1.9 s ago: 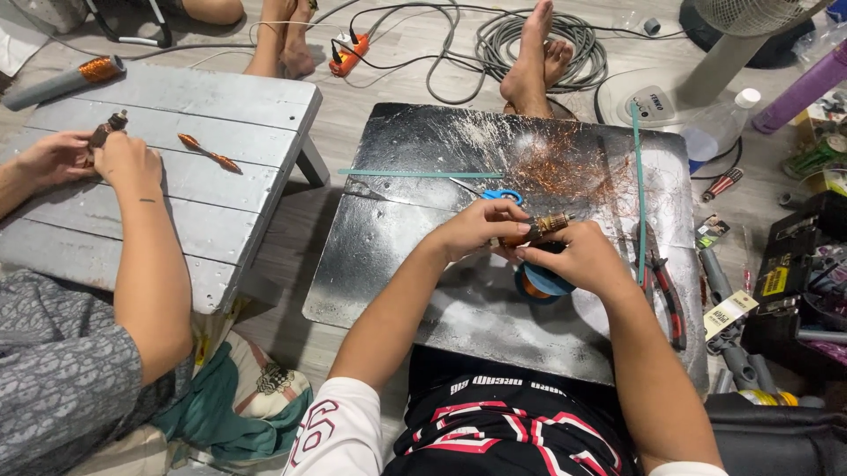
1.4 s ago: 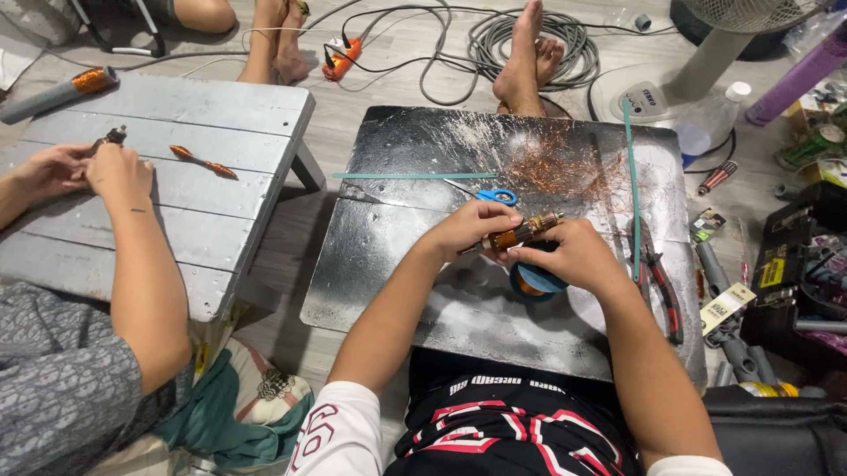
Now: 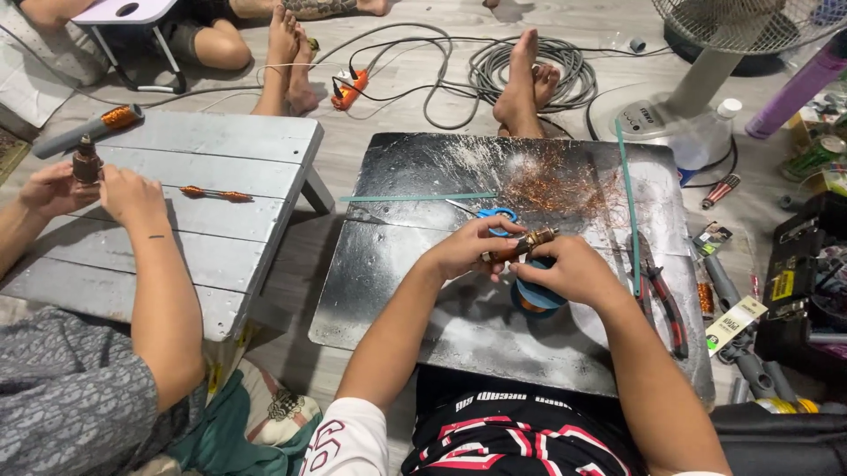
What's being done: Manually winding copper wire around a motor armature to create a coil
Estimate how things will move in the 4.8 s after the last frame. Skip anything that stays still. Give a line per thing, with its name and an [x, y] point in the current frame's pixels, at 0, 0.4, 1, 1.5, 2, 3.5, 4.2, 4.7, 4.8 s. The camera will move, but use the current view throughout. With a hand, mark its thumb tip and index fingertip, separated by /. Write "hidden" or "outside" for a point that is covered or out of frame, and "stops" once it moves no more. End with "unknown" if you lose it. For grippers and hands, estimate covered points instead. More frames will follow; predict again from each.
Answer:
right hand: [515, 270]/[529, 271] [515, 270]/[531, 266] [517, 265]/[549, 275] [524, 263]/[521, 266] [519, 267]/[527, 271] [517, 271]/[518, 226] stops

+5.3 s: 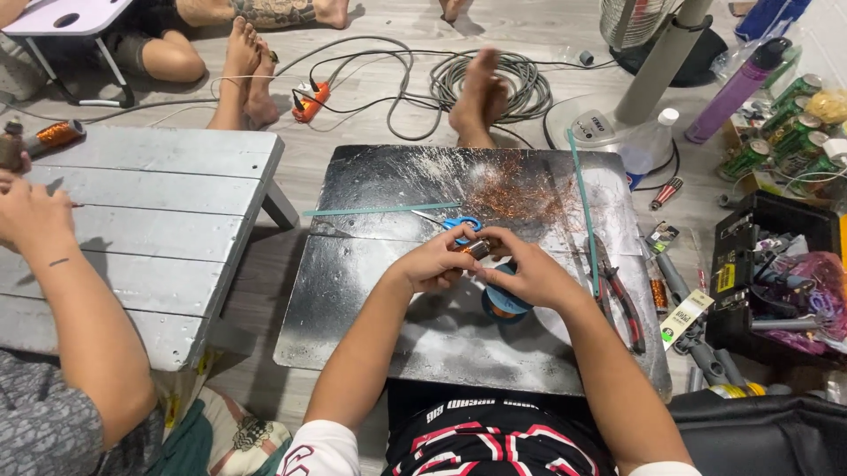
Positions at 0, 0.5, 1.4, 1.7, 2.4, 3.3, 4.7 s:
left hand: [476, 267]/[471, 241] [477, 253]/[474, 239] [465, 235]/[465, 242] [457, 236]/[465, 240] [456, 235]/[472, 235] [469, 255]/[473, 238] [469, 247]/[476, 228]
right hand: [478, 275]/[480, 233] [479, 274]/[478, 234] [474, 266]/[481, 232] stops

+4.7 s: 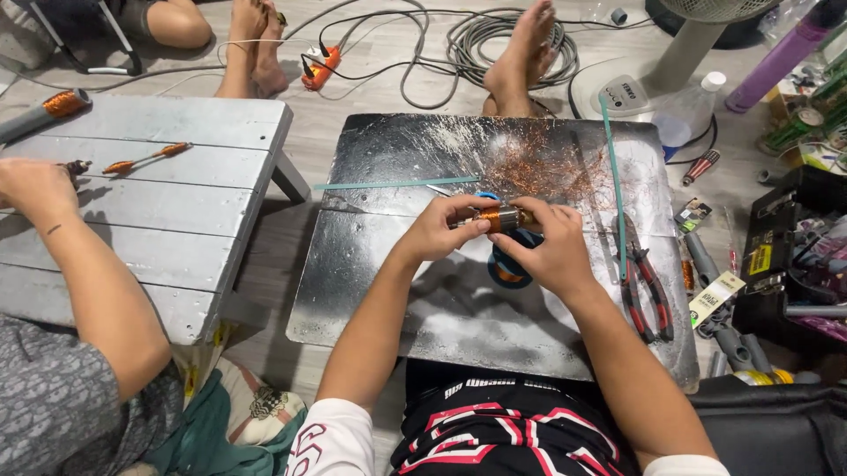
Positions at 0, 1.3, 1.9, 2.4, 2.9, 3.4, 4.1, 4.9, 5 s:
left hand: [488, 223]/[496, 202] [481, 224]/[490, 197] [485, 225]/[486, 199] [503, 229]/[501, 194] [495, 215]/[495, 195] [503, 217]/[501, 206] [493, 212]/[501, 174] [512, 236]/[512, 196] [510, 234]/[507, 195]
right hand: [493, 237]/[511, 203] [492, 234]/[514, 201] [492, 229]/[515, 198] [499, 221]/[521, 191] [493, 220]/[517, 195] [486, 232]/[504, 196] [503, 223]/[517, 197] [507, 228]/[524, 201] [504, 222]/[529, 192]

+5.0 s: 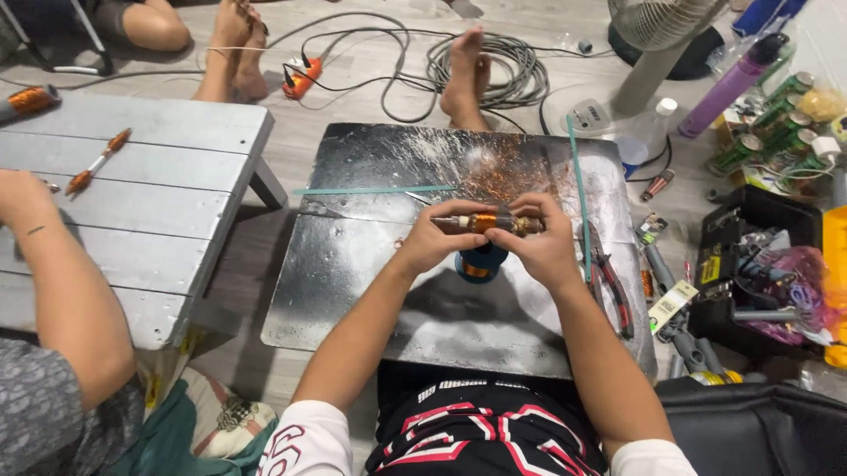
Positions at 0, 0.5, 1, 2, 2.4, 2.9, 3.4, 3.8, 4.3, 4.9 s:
motor armature with copper windings: [492, 223] [472, 198] [477, 210] [483, 212] [479, 199] [466, 192] [484, 206] [495, 208] [489, 214] [477, 218]
left hand: [491, 244]/[488, 207] [475, 217]/[464, 184] [470, 215]/[464, 198] [473, 212]/[480, 193] [458, 199]/[467, 190] [444, 189]/[454, 183] [462, 198]/[472, 189] [465, 213]/[477, 193] [478, 225]/[473, 205] [465, 210]/[467, 204]
right hand: [485, 232]/[508, 205] [486, 227]/[495, 205] [479, 231]/[477, 232] [482, 223]/[482, 237] [479, 222]/[478, 231] [480, 220]/[472, 228] [486, 217]/[488, 225] [492, 216]/[493, 223] [483, 230]/[488, 234] [484, 230]/[484, 229]

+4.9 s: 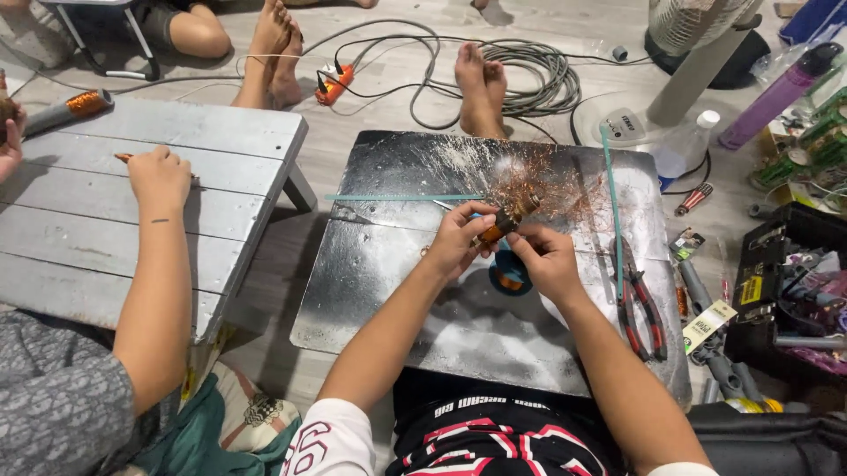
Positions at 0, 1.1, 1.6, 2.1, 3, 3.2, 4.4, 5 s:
left hand: [491, 216]/[492, 210] [494, 211]/[494, 207] [489, 211]/[490, 203] [488, 208]/[491, 202] [477, 205]/[492, 212] [483, 212]/[491, 213] [476, 205]/[490, 216] [478, 203]/[491, 212]

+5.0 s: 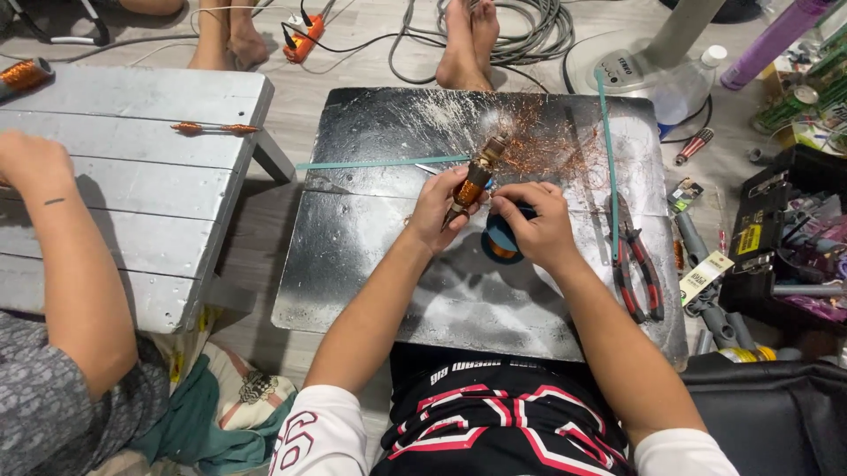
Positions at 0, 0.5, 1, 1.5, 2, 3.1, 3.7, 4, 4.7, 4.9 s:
motor armature with copper windings: [475, 180] [477, 191] [482, 179] [480, 190] [482, 187] [478, 194] [438, 161] [438, 158] [461, 167] [459, 173]
left hand: [462, 165]/[478, 173] [471, 175]/[482, 181] [469, 164]/[482, 170] [483, 181]/[483, 181] [476, 170]/[488, 165] [480, 188]/[476, 187] [423, 143]/[445, 156] [440, 150]/[440, 151] [440, 146]/[465, 159] [439, 141]/[470, 164]
right hand: [495, 198]/[496, 197] [493, 204]/[497, 202] [493, 203]/[495, 203] [495, 208]/[496, 209] [494, 212]/[495, 209] [526, 208]/[525, 215] [519, 184]/[521, 200] [495, 198]/[497, 196] [508, 190]/[504, 188] [499, 197]/[499, 194]

